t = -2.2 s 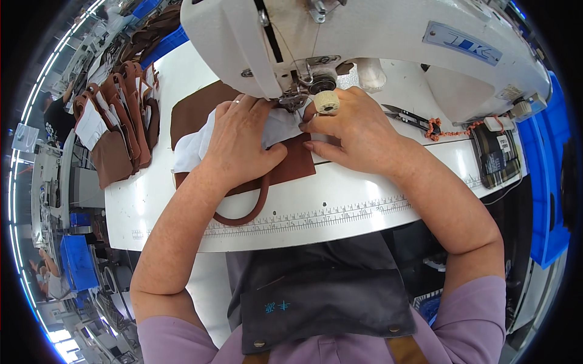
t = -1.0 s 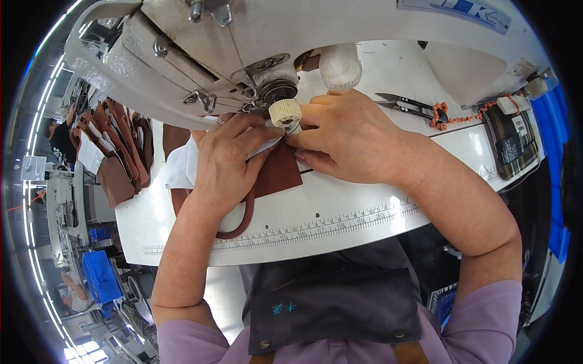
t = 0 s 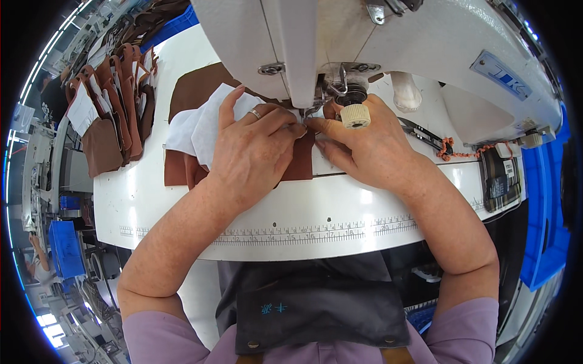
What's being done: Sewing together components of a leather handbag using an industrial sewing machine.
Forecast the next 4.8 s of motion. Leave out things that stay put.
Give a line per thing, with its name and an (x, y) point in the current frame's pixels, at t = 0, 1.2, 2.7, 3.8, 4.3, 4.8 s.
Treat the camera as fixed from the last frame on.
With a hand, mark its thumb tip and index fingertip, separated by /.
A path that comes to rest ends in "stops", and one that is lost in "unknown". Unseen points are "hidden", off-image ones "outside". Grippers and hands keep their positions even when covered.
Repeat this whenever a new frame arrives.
brown leather handbag with white lining: (226, 135) (228, 132) (225, 133) (181, 270) (196, 276) (183, 300)
left hand: (285, 141)/(296, 136) (281, 130)/(290, 122) (287, 132)/(295, 128) (124, 286)/(104, 244) (158, 301)/(148, 288) (178, 308)/(166, 314)
right hand: (325, 146)/(313, 124) (343, 104)/(342, 98) (347, 88)/(337, 100) (231, 283)/(222, 258) (157, 297)/(132, 279) (247, 204)/(232, 191)

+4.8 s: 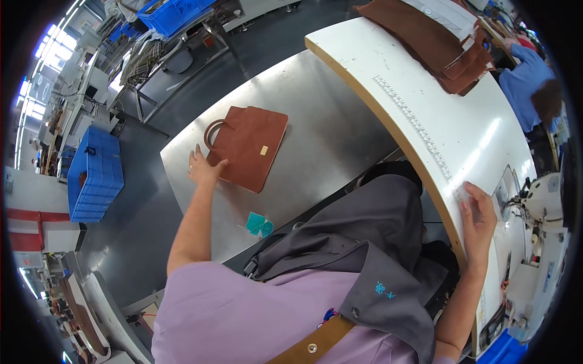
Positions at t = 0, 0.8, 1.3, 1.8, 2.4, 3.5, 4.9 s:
brown leather handbag with white lining: (424, 32) (424, 32) (419, 38) (425, 36) outside (444, 191) (459, 209)
left hand: (223, 157)/(204, 147) (313, 62)/(301, 40) (457, 7)/outside (449, 4)/outside unknown
right hand: (465, 203)/(468, 189) (467, 193)/(473, 177) (455, 127)/(458, 113) (466, 59)/(473, 42) (450, 54)/(454, 43) (485, 231)/(480, 215) (492, 241)/(483, 226)

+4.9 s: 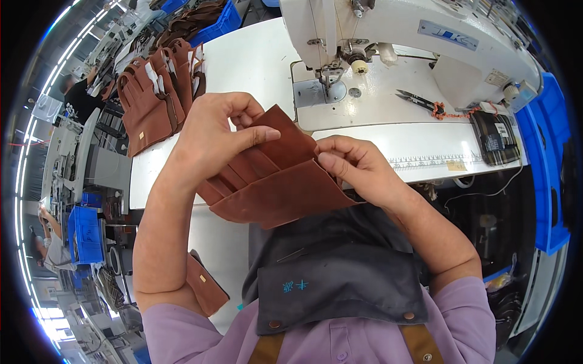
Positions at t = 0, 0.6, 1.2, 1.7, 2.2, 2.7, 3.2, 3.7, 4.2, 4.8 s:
brown leather handbag with white lining: (273, 177) (278, 175) (257, 217) (258, 231) (264, 239) (270, 238) (275, 237) (277, 240) (278, 242) (272, 244)
left hand: (270, 140)/(251, 132) (256, 145)/(235, 138) (246, 220)/(224, 201) (259, 259)/(235, 255) (241, 220)/(239, 210) (244, 222)/(240, 219) (247, 227)/(246, 221) (253, 228)/(246, 226) (254, 228)/(249, 229) (248, 229)/(245, 222)
right hand: (320, 153)/(308, 152) (317, 160)/(315, 151) (280, 212)/(284, 207) (242, 213)/(246, 209) (254, 220)/(256, 209) (268, 226)/(269, 209) (271, 223)/(276, 214) (275, 227)/(279, 220) (278, 230)/(286, 224) (270, 227)/(270, 215)

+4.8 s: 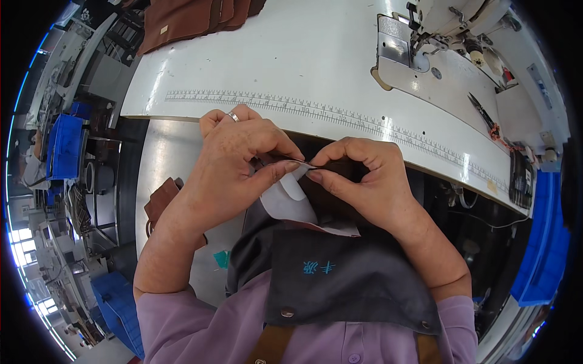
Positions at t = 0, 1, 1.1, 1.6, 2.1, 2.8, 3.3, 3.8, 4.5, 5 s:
brown leather handbag with white lining: (312, 198) (293, 185) (271, 176) (340, 112) (352, 118) (356, 114) (357, 106) (355, 89) (354, 81) (357, 79)
left hand: (282, 170)/(284, 160) (255, 139)/(261, 135) (228, 123)/(238, 119) (395, 83)/(388, 87) (404, 83)/(403, 86) (403, 80)/(405, 80) (392, 66)/(392, 63) (388, 54)/(392, 42) (395, 54)/(405, 45) (394, 53)/(403, 45)
right hand: (317, 177)/(320, 161) (296, 158)/(298, 145) (279, 147)/(282, 134) (391, 114)/(399, 109) (411, 134)/(409, 117) (414, 127)/(413, 113) (414, 106)/(409, 93) (412, 91)/(409, 82) stops

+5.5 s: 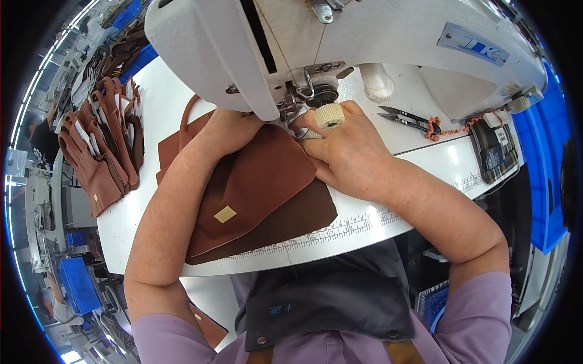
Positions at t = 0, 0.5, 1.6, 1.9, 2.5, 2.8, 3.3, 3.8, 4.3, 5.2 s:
brown leather handbag with white lining: (248, 182) (247, 185) (231, 178) (227, 172) (226, 168) (224, 161) (224, 156) (224, 153) (230, 121) (226, 108)
left hand: (269, 112)/(276, 96) (273, 113)/(277, 98) (300, 179)/(291, 148) (297, 187)/(282, 144) (293, 182)/(282, 144) (290, 166)/(279, 128) (288, 163)/(277, 129) (285, 161)/(279, 125) (248, 147)/(261, 110) (277, 140)/(282, 130)
right hand: (307, 163)/(310, 153) (308, 163)/(307, 152) (311, 164)/(313, 152) (308, 166)/(303, 147) (308, 158)/(303, 144) (306, 146)/(304, 132) (312, 140)/(302, 123) (307, 138)/(307, 127) (310, 141)/(306, 124) (315, 137)/(305, 126)

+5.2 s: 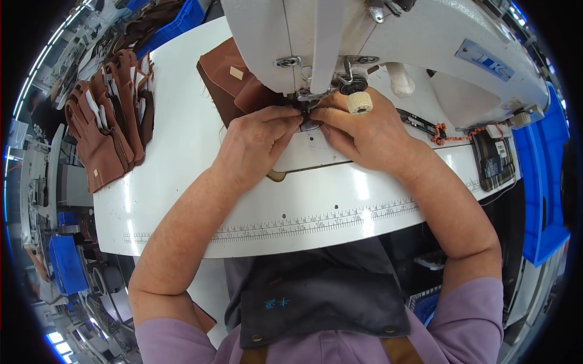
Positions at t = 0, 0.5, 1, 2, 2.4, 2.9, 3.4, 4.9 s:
brown leather handbag with white lining: (246, 91) (245, 87) (244, 85) (248, 91) (246, 90) (247, 92) (243, 87) (249, 235)
left hand: (293, 129)/(298, 120) (280, 125)/(289, 113) (285, 125)/(292, 117) (279, 135)/(296, 120) (279, 128)/(297, 116) (276, 129)/(298, 117) (272, 121)/(289, 106) (252, 283)/(247, 274)
right hand: (330, 130)/(321, 118) (328, 134)/(322, 118) (308, 169)/(304, 129) (325, 137)/(324, 124) (331, 126)/(327, 114) (360, 71)/(346, 81) (353, 83)/(345, 93) (304, 161)/(302, 135)

